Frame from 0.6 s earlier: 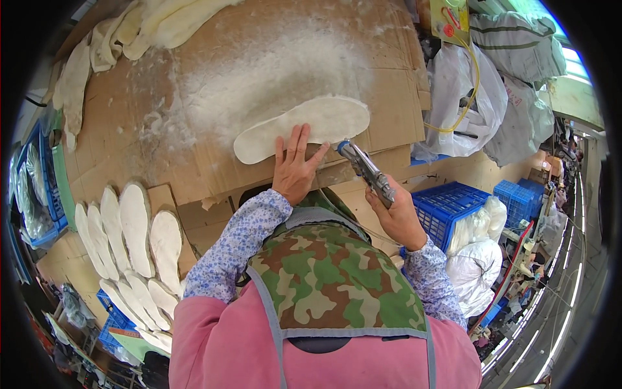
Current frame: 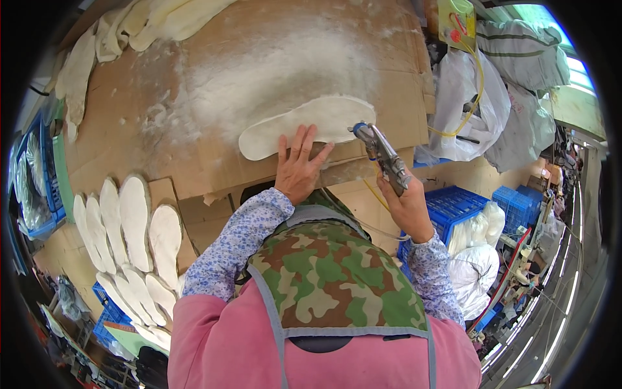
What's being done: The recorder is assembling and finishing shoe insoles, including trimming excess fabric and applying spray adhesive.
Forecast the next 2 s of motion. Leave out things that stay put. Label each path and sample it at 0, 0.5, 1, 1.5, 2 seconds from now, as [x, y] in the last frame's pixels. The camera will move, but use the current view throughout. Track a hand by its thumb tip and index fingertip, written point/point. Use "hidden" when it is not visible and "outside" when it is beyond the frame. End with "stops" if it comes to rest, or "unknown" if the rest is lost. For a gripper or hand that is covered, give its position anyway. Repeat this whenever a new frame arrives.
metal spray gun with blue nozzle: [383, 155] [338, 160] [292, 178] [335, 161] [383, 148]
left hand: [313, 165]/[329, 145] [288, 177]/[297, 156] [263, 190]/[267, 169] [259, 189]/[265, 167] [311, 171]/[323, 147]
right hand: [382, 181]/[384, 170] [345, 188]/[343, 171] [307, 199]/[304, 182] [341, 188]/[341, 173] [374, 179]/[373, 162]

